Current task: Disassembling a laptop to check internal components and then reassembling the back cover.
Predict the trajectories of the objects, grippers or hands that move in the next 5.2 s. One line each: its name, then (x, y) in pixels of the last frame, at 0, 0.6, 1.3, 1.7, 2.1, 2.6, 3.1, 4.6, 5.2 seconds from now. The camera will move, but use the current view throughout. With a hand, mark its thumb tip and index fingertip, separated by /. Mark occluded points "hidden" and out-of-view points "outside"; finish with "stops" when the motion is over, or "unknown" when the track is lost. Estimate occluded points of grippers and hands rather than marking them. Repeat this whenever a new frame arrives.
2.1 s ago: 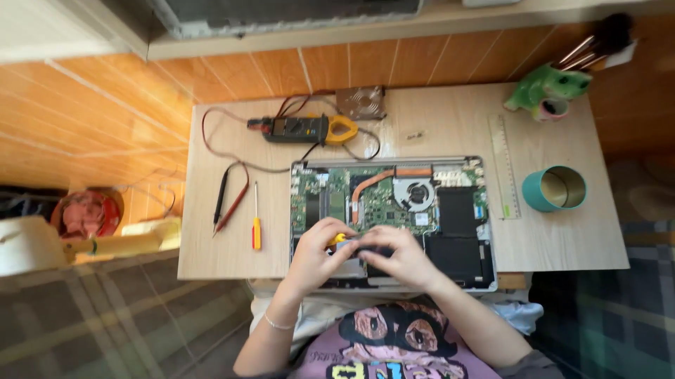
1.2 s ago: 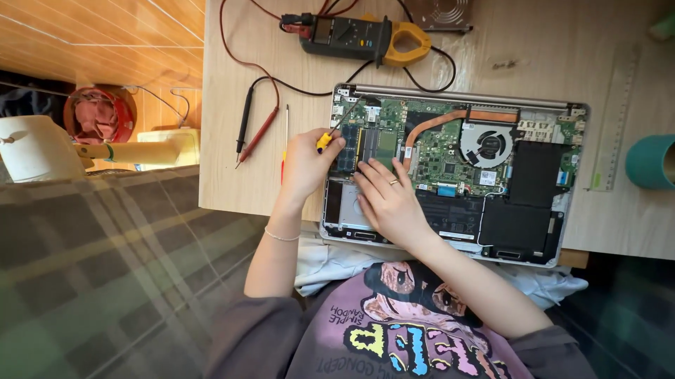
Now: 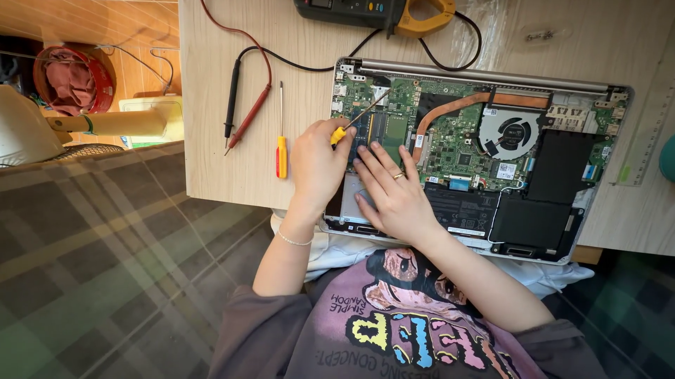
yellow and blue screwdriver: (350, 124) (341, 132) (335, 157) (337, 152) (342, 150) (348, 149) (322, 182) (347, 151) (342, 159)
left hand: (352, 130)/(346, 123) (337, 157)/(333, 128) (332, 167)/(335, 149) (334, 176)/(342, 145) (392, 118)/(387, 113) (348, 167)/(353, 138) (319, 191)/(318, 186) (353, 159)/(346, 130) (353, 165)/(348, 131)
right hand: (360, 195)/(358, 166) (355, 194)/(359, 154) (349, 192)/(356, 149) (351, 190)/(355, 149) (351, 194)/(356, 156) (352, 188)/(356, 146) (360, 180)/(354, 151) stops

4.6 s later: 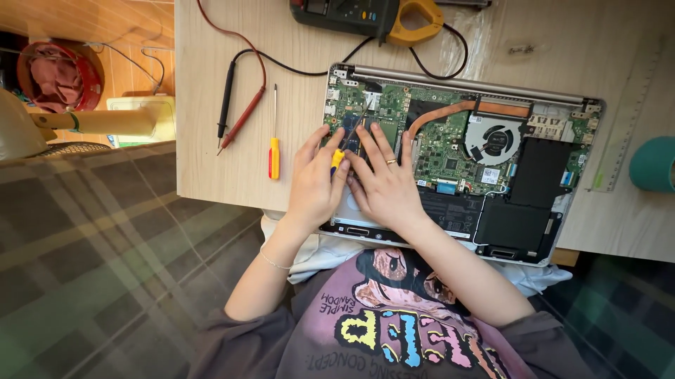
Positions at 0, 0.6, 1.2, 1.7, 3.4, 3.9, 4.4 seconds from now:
yellow and blue screwdriver: (340, 154) (335, 160) (285, 160) (293, 147) (324, 148) stops
blue RAM stick: (351, 133) (351, 131) (354, 146) stops
left hand: (344, 161)/(339, 133) (345, 168)/(340, 134) (299, 171)/(296, 151) (299, 162)/(283, 138) (349, 190)/(330, 153) unknown
right hand: (350, 179)/(349, 153) (349, 179)/(350, 151) (348, 181)/(347, 148) (348, 181)/(349, 153) (545, 217)/(573, 203) (510, 234)/(551, 211) (440, 233)/(473, 186)

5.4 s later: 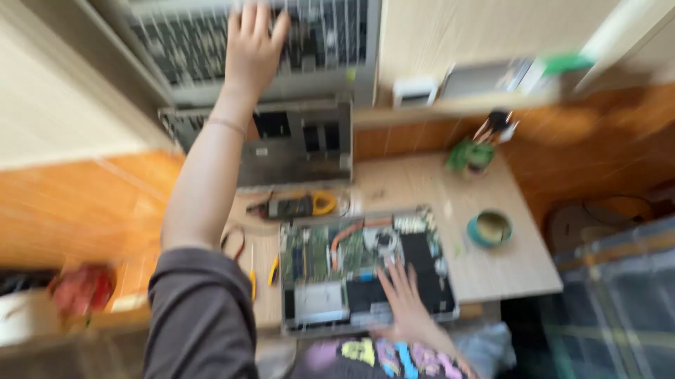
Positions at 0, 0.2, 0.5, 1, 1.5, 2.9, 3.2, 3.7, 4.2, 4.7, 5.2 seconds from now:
silver laptop back cover: (269, 145) (269, 145) (277, 155) (271, 156) (255, 155) (234, 338) (355, 298) (372, 289) (369, 268) (364, 265) (367, 275)
left hand: (271, 33)/(279, 19) (270, 84)/(265, 55) (224, 127)/(204, 105) (196, 177)/(185, 173) (179, 179)/(173, 175) outside (262, 321)/(267, 305) (288, 296)/(287, 282) (298, 266)/(280, 253) (302, 263)/(287, 245) (277, 225)/(285, 200)
right hand: (370, 317)/(375, 262) (346, 219)/(377, 177) (356, 164)/(368, 148) (357, 161)/(358, 147) (352, 156)/(349, 137) (391, 264)/(383, 231) (434, 313)/(433, 299) (454, 287)/(458, 270) (449, 277)/(454, 255) (428, 271)/(450, 251) (430, 273)/(452, 254)

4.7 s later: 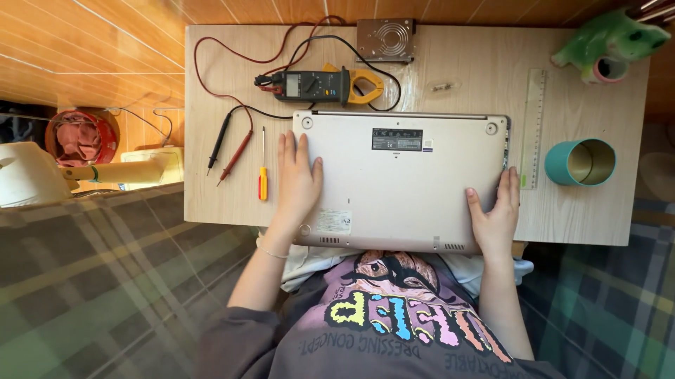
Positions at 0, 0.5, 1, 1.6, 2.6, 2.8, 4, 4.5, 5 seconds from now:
yellow and blue screwdriver: (287, 163) (287, 163) (287, 163) (290, 161) (279, 144) stops
clamp multimeter with test leads: (327, 86) (324, 87) (294, 55) stops
left hand: (316, 158)/(299, 133) (288, 103)/(299, 68) (264, 79)/(262, 40) (288, 180)/(285, 167) (317, 190)/(301, 168) (319, 192)/(302, 171) (326, 150)/(315, 125) (301, 113)/(298, 104) (309, 110)/(306, 115)
right hand: (469, 191)/(505, 171) (470, 193)/(506, 175) (471, 193)/(505, 175) (470, 193)/(504, 174) (481, 195)/(507, 180) (482, 193)/(508, 179) (468, 151)/(494, 125) (497, 104)/(500, 114) (485, 85)/(502, 109)

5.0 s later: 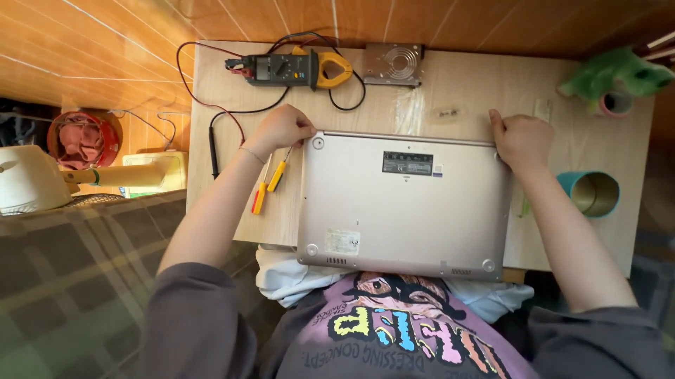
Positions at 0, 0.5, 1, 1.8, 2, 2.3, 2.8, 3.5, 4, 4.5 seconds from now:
silver laptop being serviced: (404, 203) (404, 203) (404, 203) (404, 203) (404, 203) (404, 203) (404, 203) (393, 203) (415, 202) (495, 210)
silver laptop back cover: (404, 204) (401, 206) (407, 196) (403, 203) (405, 202) (404, 203) (403, 198) (392, 202) (414, 200) (494, 208)
left hand: (313, 130)/(310, 133) (312, 132)/(307, 133) (306, 165)/(301, 159) (301, 255)/(312, 267) (307, 254)/(322, 269) (308, 254)/(313, 275) (315, 264)/(304, 286) (524, 151)/(502, 148) (566, 160)/(522, 148) outside/(647, 63)
right hand: (491, 112)/(507, 137) (487, 114)/(501, 138) (505, 118)/(514, 130) (355, 271)/(334, 246) (354, 271)/(332, 246) (355, 269)/(334, 245) (461, 289)/(460, 289) (474, 265)/(450, 266) (492, 272)/(466, 275) (579, 319)/(573, 306)

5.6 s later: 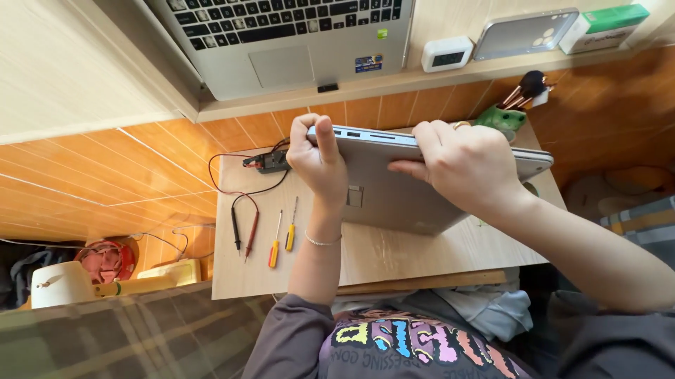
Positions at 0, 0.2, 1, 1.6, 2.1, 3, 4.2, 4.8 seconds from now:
silver laptop being serviced: (417, 179) (412, 179) (418, 177) (413, 185) (417, 186) (412, 189) (402, 198) (417, 214)
silver laptop back cover: (411, 187) (405, 188) (408, 185) (413, 191) (424, 195) (421, 202) (402, 205) (414, 224)
left hand: (323, 118)/(326, 127) (335, 126)/(329, 131) (347, 159)/(349, 130) (407, 176)/(401, 153) (435, 180)/(437, 157) (472, 182)/(456, 164) (342, 214)/(328, 193) (322, 236)/(315, 219)
right hand: (397, 170)/(428, 138) (395, 169)/(432, 151) (402, 165)/(439, 146) (490, 178)/(496, 147) (491, 182)/(498, 154) (499, 186)/(496, 161) (446, 210)/(460, 190) (387, 222)/(409, 204)

